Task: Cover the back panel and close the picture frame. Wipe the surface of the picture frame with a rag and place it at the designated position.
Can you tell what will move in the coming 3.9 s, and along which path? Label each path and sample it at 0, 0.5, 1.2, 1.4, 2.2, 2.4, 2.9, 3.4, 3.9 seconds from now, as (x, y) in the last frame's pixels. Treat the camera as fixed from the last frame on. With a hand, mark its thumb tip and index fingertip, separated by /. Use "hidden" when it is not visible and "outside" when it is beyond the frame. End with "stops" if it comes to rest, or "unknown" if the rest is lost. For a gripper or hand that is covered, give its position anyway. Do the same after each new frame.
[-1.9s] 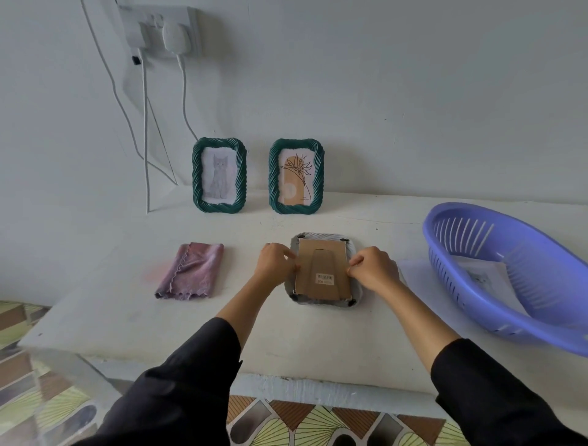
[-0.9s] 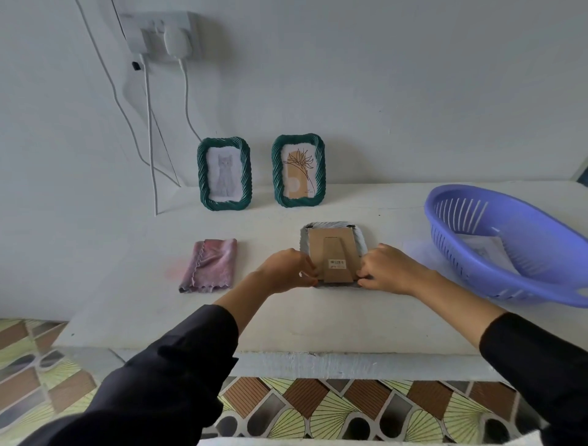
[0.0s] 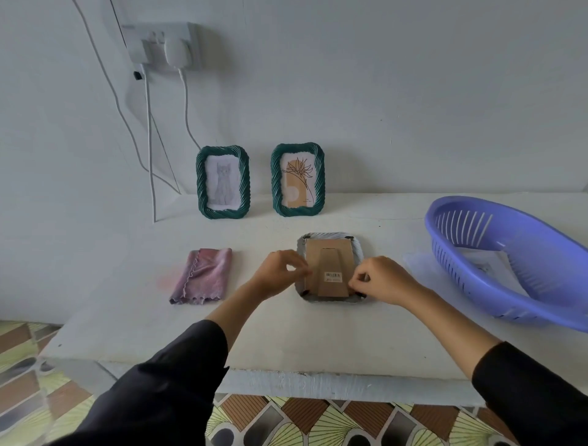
gray twisted-rim picture frame: (330, 267) (331, 270) (330, 271) (330, 271) (354, 253) (343, 254) (316, 274) stops
pink rag: (202, 276) (202, 276) (202, 276) (202, 276) (202, 276) (202, 276) (202, 276) (202, 276) (218, 257)
left hand: (310, 270)/(308, 272) (304, 235)/(307, 234) (308, 239)/(309, 240) (305, 237)/(308, 239) (304, 241)/(306, 237) (314, 217)/(317, 209) (289, 260)/(289, 244) (250, 253)/(222, 235) (232, 244)/(213, 245)
right hand: (355, 278)/(358, 286) (349, 237)/(347, 235) (355, 241)/(348, 244) (352, 240)/(347, 245) (373, 225)/(368, 218) (337, 218)/(337, 221) (345, 257)/(348, 243) (345, 261)/(347, 247) (339, 245)/(350, 233)

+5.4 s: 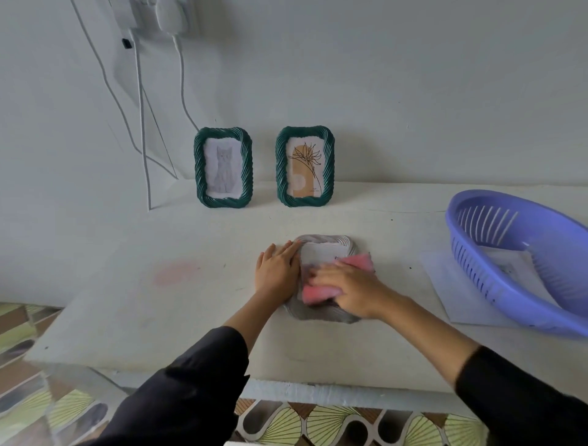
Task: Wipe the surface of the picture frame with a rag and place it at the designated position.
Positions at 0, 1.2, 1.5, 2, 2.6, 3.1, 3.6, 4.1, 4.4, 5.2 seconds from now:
gray twisted-rim picture frame: (324, 276) (326, 277) (328, 286) (328, 286) (323, 278) (323, 277) (324, 276) (341, 241) (390, 160) (402, 148)
pink rag: (336, 279) (345, 274) (358, 235) (333, 244) (195, 265) (186, 272) stops
left hand: (295, 253)/(299, 238) (295, 250)/(299, 239) (308, 237)/(299, 223) (355, 238)/(332, 211) (219, 262)/(212, 242) (243, 243)/(227, 221) (294, 262)/(295, 263) (305, 237)/(309, 223) (348, 177)/(343, 158) (364, 171)/(359, 154)
right hand: (335, 287)/(308, 275) (359, 269)/(331, 263) (355, 227)/(346, 221) (356, 226)/(317, 232) (354, 263)/(357, 248) (357, 262)/(366, 250) (354, 270)/(363, 281) (364, 242)/(357, 238) (402, 174)/(394, 166) (406, 167)/(402, 161)

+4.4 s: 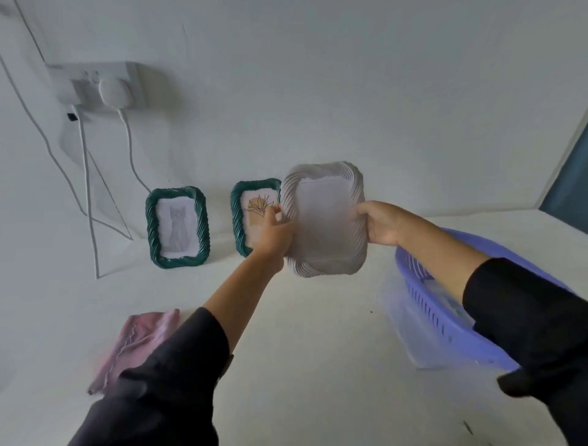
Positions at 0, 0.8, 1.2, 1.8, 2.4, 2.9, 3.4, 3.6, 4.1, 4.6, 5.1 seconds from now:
gray twisted-rim picture frame: (323, 219) (343, 201) (342, 207) stops
left hand: (296, 230)/(290, 213) (319, 217)/(312, 201) (318, 224)/(313, 208) (321, 236)/(313, 218) (319, 237)/(312, 219) (309, 234)/(311, 221) (310, 238)/(307, 221) (311, 238)/(306, 221) (311, 239)/(312, 221) (314, 237)/(312, 220) (317, 238)/(311, 222)
right hand: (347, 221)/(338, 215) (357, 209)/(353, 204) (357, 217)/(357, 211) (361, 231)/(359, 222) (362, 234)/(364, 226) (362, 233)/(364, 227) (361, 233)/(361, 229) (361, 233)/(361, 229) (361, 234)/(361, 229) (361, 233)/(362, 228) (364, 233)/(366, 228)

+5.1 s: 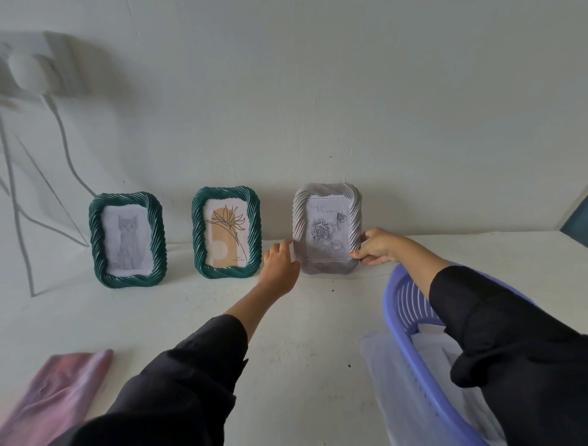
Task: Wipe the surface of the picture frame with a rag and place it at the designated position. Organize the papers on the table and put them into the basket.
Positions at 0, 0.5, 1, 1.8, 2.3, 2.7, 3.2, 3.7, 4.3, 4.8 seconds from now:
white paper sheet: (395, 389) (395, 389) (395, 389) (398, 383) (399, 388) (394, 382) (395, 375) (377, 343) (466, 301) (456, 351)
left hand: (295, 261)/(290, 239) (265, 263)/(272, 244) (346, 367)/(333, 376) (415, 388)/(382, 377) (409, 385)/(381, 371) (401, 388)/(374, 371) (407, 393)/(404, 384) (369, 351)/(361, 344) (454, 302)/(423, 279) (423, 345)/(404, 306)
right hand: (352, 257)/(356, 248) (368, 228)/(381, 199) (395, 339)/(406, 294) (432, 395)/(421, 351) (430, 395)/(420, 350) (434, 393)/(421, 350) (436, 398)/(423, 352) (440, 393)/(424, 351) (520, 340)/(511, 296) (494, 414)/(500, 387)

